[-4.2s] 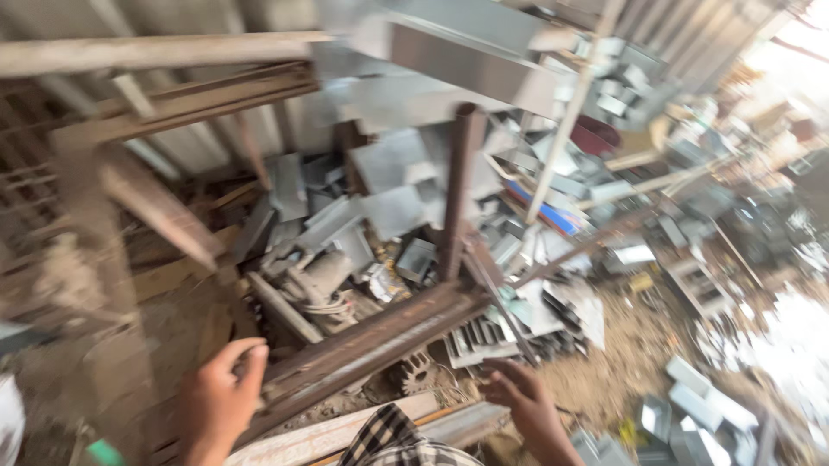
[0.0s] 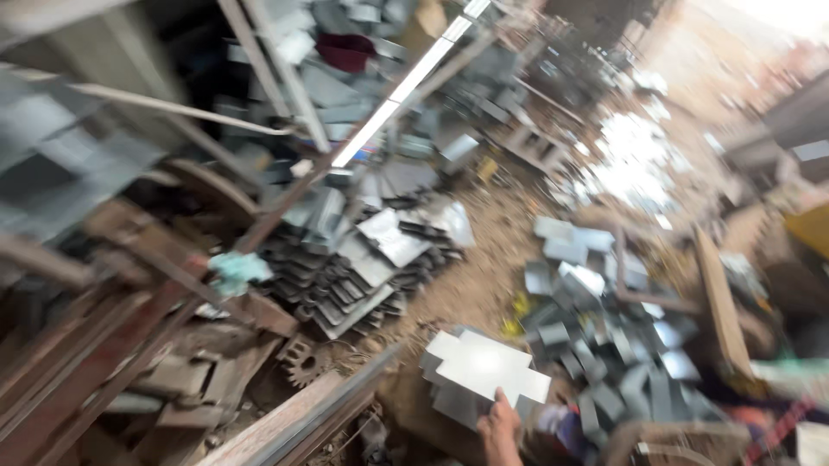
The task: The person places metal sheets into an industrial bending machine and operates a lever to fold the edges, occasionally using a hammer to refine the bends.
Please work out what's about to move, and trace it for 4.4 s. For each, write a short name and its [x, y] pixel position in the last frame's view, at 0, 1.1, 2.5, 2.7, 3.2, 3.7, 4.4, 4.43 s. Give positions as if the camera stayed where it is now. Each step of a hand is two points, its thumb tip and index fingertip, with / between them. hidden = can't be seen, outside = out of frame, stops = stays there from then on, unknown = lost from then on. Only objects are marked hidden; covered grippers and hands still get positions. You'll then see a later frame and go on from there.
notched galvanized metal sheet: [487, 366] outside outside outside outside outside outside outside
left hand: [76, 416]/[80, 429] outside outside outside outside outside stops
right hand: [499, 377]/[499, 381] outside outside outside outside outside outside outside

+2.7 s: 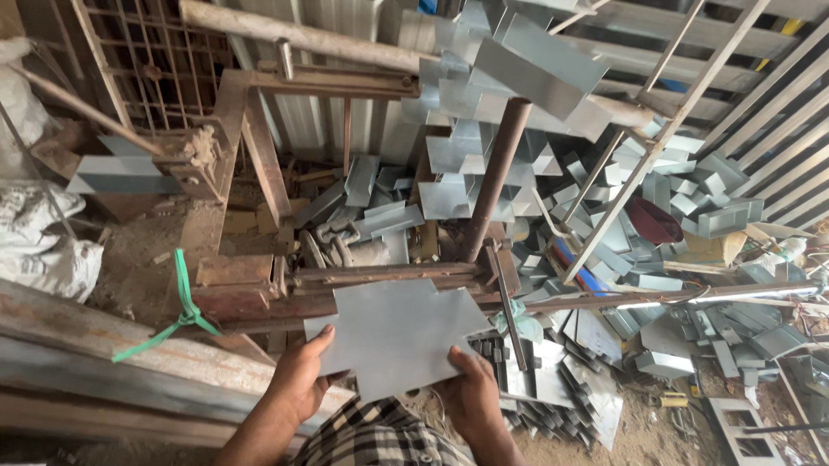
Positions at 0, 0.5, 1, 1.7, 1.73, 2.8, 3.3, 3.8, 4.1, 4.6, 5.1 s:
notched galvanized metal sheet: [394, 337] [396, 334] [405, 326] [401, 325] [401, 325] [406, 328] [400, 296] [393, 316] [389, 339] [394, 339] [397, 321]
left hand: [328, 329]/[342, 330] [332, 323]/[339, 322] [341, 321]/[348, 320] [345, 323]/[353, 323] [345, 322]/[353, 323] [370, 363]/[360, 336] unknown
right hand: [457, 353]/[440, 354] [455, 343]/[444, 345] [457, 327]/[446, 329] [460, 331]/[448, 334] [460, 330]/[447, 333] [464, 326]/[452, 335] [454, 320]/[458, 332] [445, 339]/[450, 348] [459, 352]/[455, 358] [449, 339]/[436, 344] [448, 341]/[446, 343]

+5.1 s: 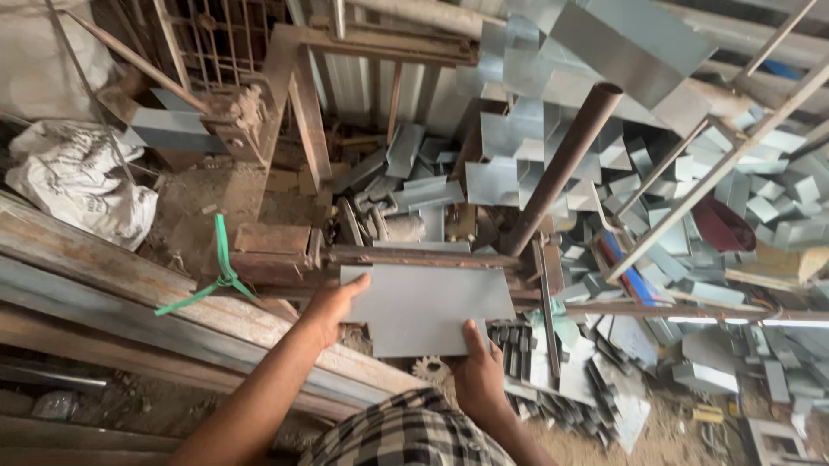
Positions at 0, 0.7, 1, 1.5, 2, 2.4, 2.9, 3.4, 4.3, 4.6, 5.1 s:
right hand: [475, 326]/[472, 327] [450, 338]/[434, 350] [500, 301]/[488, 304] [490, 287]/[482, 289] [481, 280]/[472, 283] stops

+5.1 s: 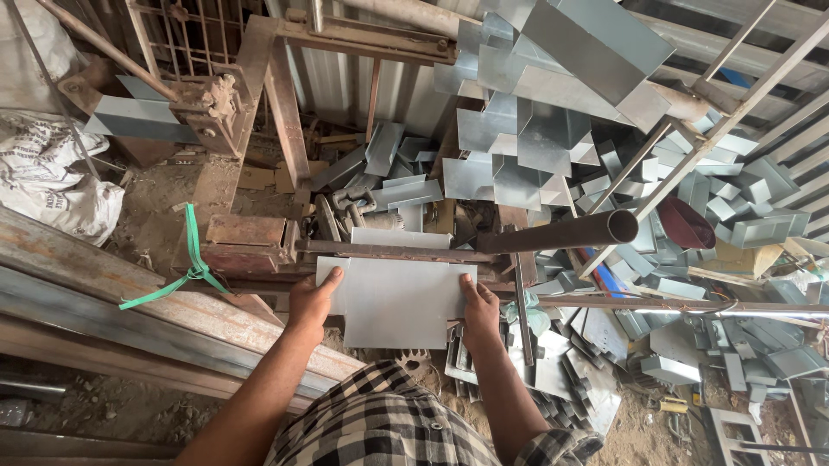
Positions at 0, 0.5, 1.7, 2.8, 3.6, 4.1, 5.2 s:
rusty pipe lever of the bending machine: [557, 234] [557, 234] [557, 234] [557, 234] [561, 233] [559, 247] [505, 335]
left hand: [339, 271]/[340, 273] [338, 270]/[339, 271] [340, 269]/[341, 269] [341, 271]/[341, 274] [717, 225]/[689, 197] [661, 246]/[648, 250] outside
right hand: [466, 277]/[456, 279] [467, 278]/[458, 281] [467, 276]/[456, 277] [467, 277]/[458, 278] [642, 192]/[608, 193] [618, 223]/[598, 222] [493, 402]/[491, 394]

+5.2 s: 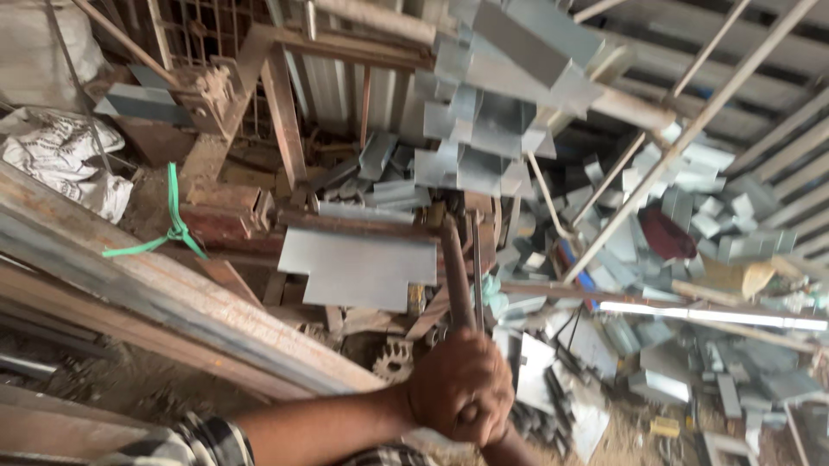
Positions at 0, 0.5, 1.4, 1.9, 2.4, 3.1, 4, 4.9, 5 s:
notched galvanized metal sheet: [358, 259] [358, 259] [358, 259] [362, 257] [356, 243] [367, 204] [367, 237] [336, 218] [342, 206]
rusty pipe lever of the bending machine: [461, 311] [449, 314] [449, 308] [448, 305] [463, 275] [484, 151] stops
left hand: [487, 406]/[489, 397] [460, 430]/[455, 417] [417, 357]/[419, 330] [361, 317]/[371, 267] [367, 291]/[368, 259] [390, 189]/[377, 166] [368, 228]/[352, 207] [304, 230]/[295, 216] [311, 218]/[299, 202]
right hand: [452, 384]/[452, 378] [439, 407]/[439, 394] [431, 380]/[444, 356] [424, 368]/[449, 324] [489, 337]/[501, 309] [415, 230]/[462, 198] [400, 271]/[408, 265] [383, 271]/[369, 257] [383, 262]/[372, 248]

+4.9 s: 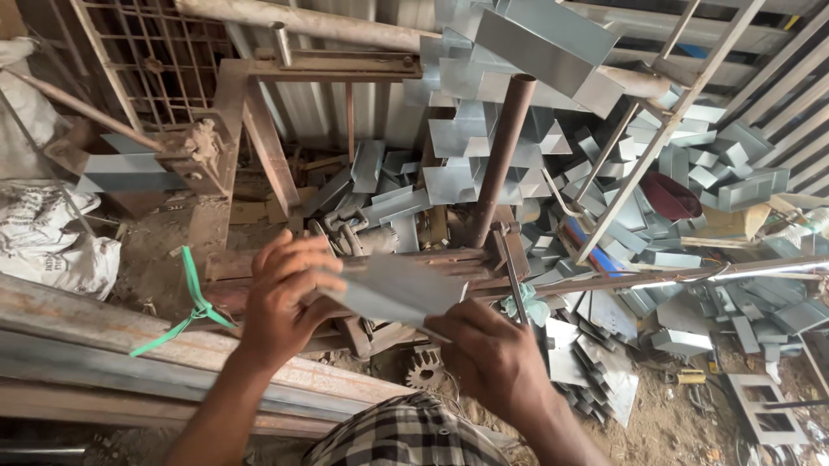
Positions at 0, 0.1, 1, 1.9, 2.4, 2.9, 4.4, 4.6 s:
notched galvanized metal sheet: [391, 291] [390, 273] [388, 286] [404, 302] [412, 299] [449, 287] [423, 256] [419, 255]
left hand: [352, 302]/[336, 287] [352, 283]/[335, 268] [375, 329]/[385, 326] [422, 355]/[432, 360] [336, 336]/[360, 290] [414, 305]/[422, 290] [413, 250]/[405, 225] [412, 247]/[403, 226]
right hand: [452, 337]/[433, 323] [446, 322]/[432, 310] [442, 376]/[440, 368] [473, 350]/[447, 350] [472, 336]/[454, 334] [540, 331]/[490, 330] [394, 310]/[403, 285] [397, 304]/[437, 248]

